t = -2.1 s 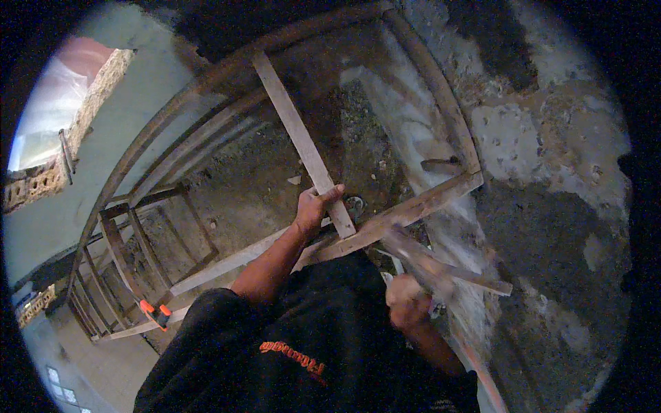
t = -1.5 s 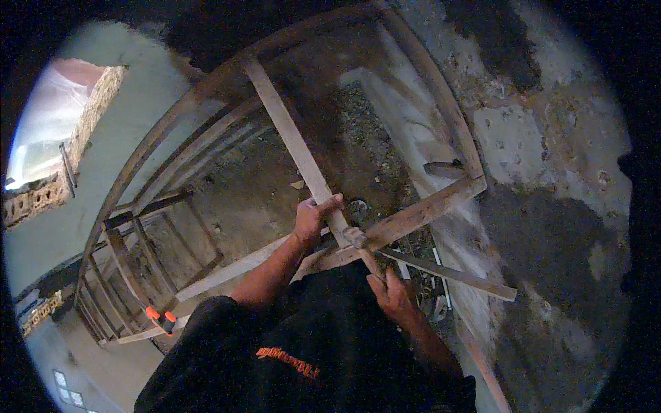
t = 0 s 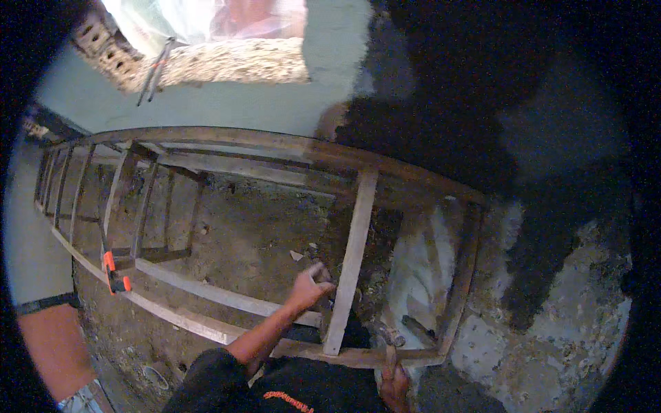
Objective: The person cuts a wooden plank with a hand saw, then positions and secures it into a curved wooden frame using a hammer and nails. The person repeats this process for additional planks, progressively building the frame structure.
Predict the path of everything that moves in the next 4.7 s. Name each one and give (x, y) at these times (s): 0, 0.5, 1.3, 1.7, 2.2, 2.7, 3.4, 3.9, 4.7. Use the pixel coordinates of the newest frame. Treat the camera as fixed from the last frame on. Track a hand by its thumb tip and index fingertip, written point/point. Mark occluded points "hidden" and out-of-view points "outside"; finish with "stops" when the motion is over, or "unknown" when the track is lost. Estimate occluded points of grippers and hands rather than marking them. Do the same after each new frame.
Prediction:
hammer with wooden handle: (390, 356) (406, 307) (379, 292) (406, 281) (428, 224) (421, 218) (437, 227) (426, 219) (442, 228)
left hand: (336, 282)/(327, 271) (355, 171)/(352, 170) (354, 171)/(349, 166) (356, 176)/(354, 172) (374, 188)/(372, 183) (383, 194)/(382, 183) (383, 208)/(365, 190) (388, 232)/(368, 215) (387, 225)/(367, 211)
right hand: (381, 373)/(386, 366) (398, 325)/(403, 319) (376, 311)/(380, 313) (400, 293)/(399, 303) (425, 245)/(425, 245) (413, 231)/(422, 225) (426, 243)/(430, 243) (420, 234)/(425, 230) (413, 226)/(415, 224)

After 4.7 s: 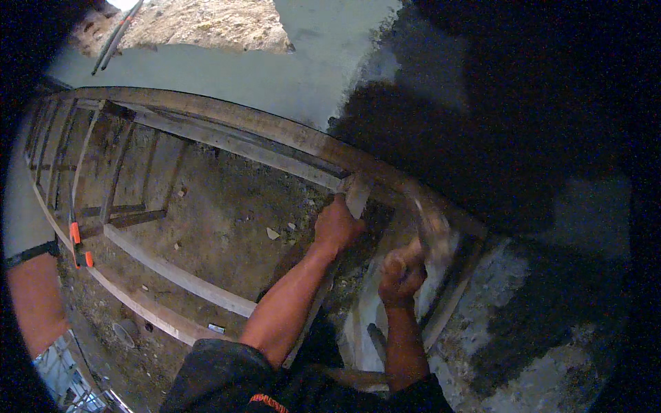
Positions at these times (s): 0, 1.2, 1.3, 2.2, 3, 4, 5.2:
hammer with wooden handle: (420, 245) (377, 213) (381, 208) (343, 390) (305, 348) (310, 366) (310, 366)
long wooden plank with notched end: hidden hidden hidden outside outside outside (236, 398)
left hand: (358, 223)/(340, 201) (360, 218)/(338, 201) (359, 219)/(339, 204) (263, 243)/(250, 213) (197, 275)/(189, 251) (203, 302)/(196, 283) (248, 394)/(243, 381)
right hand: (387, 236)/(390, 231) (371, 224)/(376, 232) (374, 224)/(376, 232) (337, 392)/(339, 387) (296, 342)/(302, 337) outside outside

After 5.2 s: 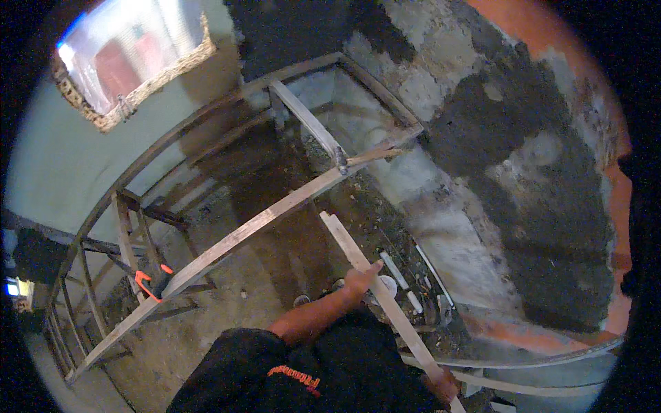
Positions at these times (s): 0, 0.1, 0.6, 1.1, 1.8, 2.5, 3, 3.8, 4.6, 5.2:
long wooden plank with notched end: (386, 300) (389, 299) (365, 281) (336, 214) (316, 176) (321, 191) (322, 184) (317, 176) (320, 172) (325, 180)
left hand: (381, 266)/(372, 276) (382, 261)/(374, 274) (348, 263)/(342, 266) (290, 172)/(288, 175) (298, 146)/(300, 150) (297, 149)/(296, 153) (316, 160)/(317, 145) (328, 174)/(335, 164) (313, 172)/(314, 163) (327, 171)/(320, 171)
right hand: (425, 375)/(446, 365) (428, 375)/(446, 367) (407, 344)/(416, 337) (371, 269)/(381, 263) (356, 248)/(367, 241) (375, 278)/(377, 270) (351, 243)/(359, 235) (359, 245)/(366, 237) (360, 242)/(368, 238) (355, 241)/(364, 233)

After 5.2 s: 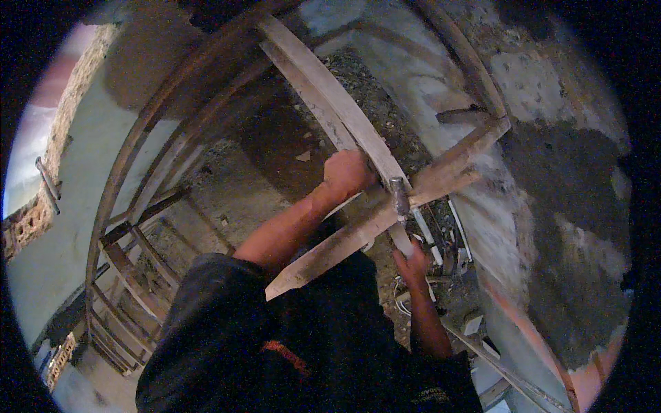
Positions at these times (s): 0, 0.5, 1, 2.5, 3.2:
long wooden plank with notched end: (362, 170) (363, 164) (371, 165) (350, 192) (312, 214)
left hand: (368, 173)/(357, 167) (372, 168)/(360, 155) (372, 163)/(361, 152) (360, 177)/(352, 163) (309, 205)/(285, 196)
right hand: (394, 251)/(405, 238) (394, 247)/(409, 235) (402, 238)/(411, 229) (391, 252)/(403, 241) (370, 253)/(375, 237)

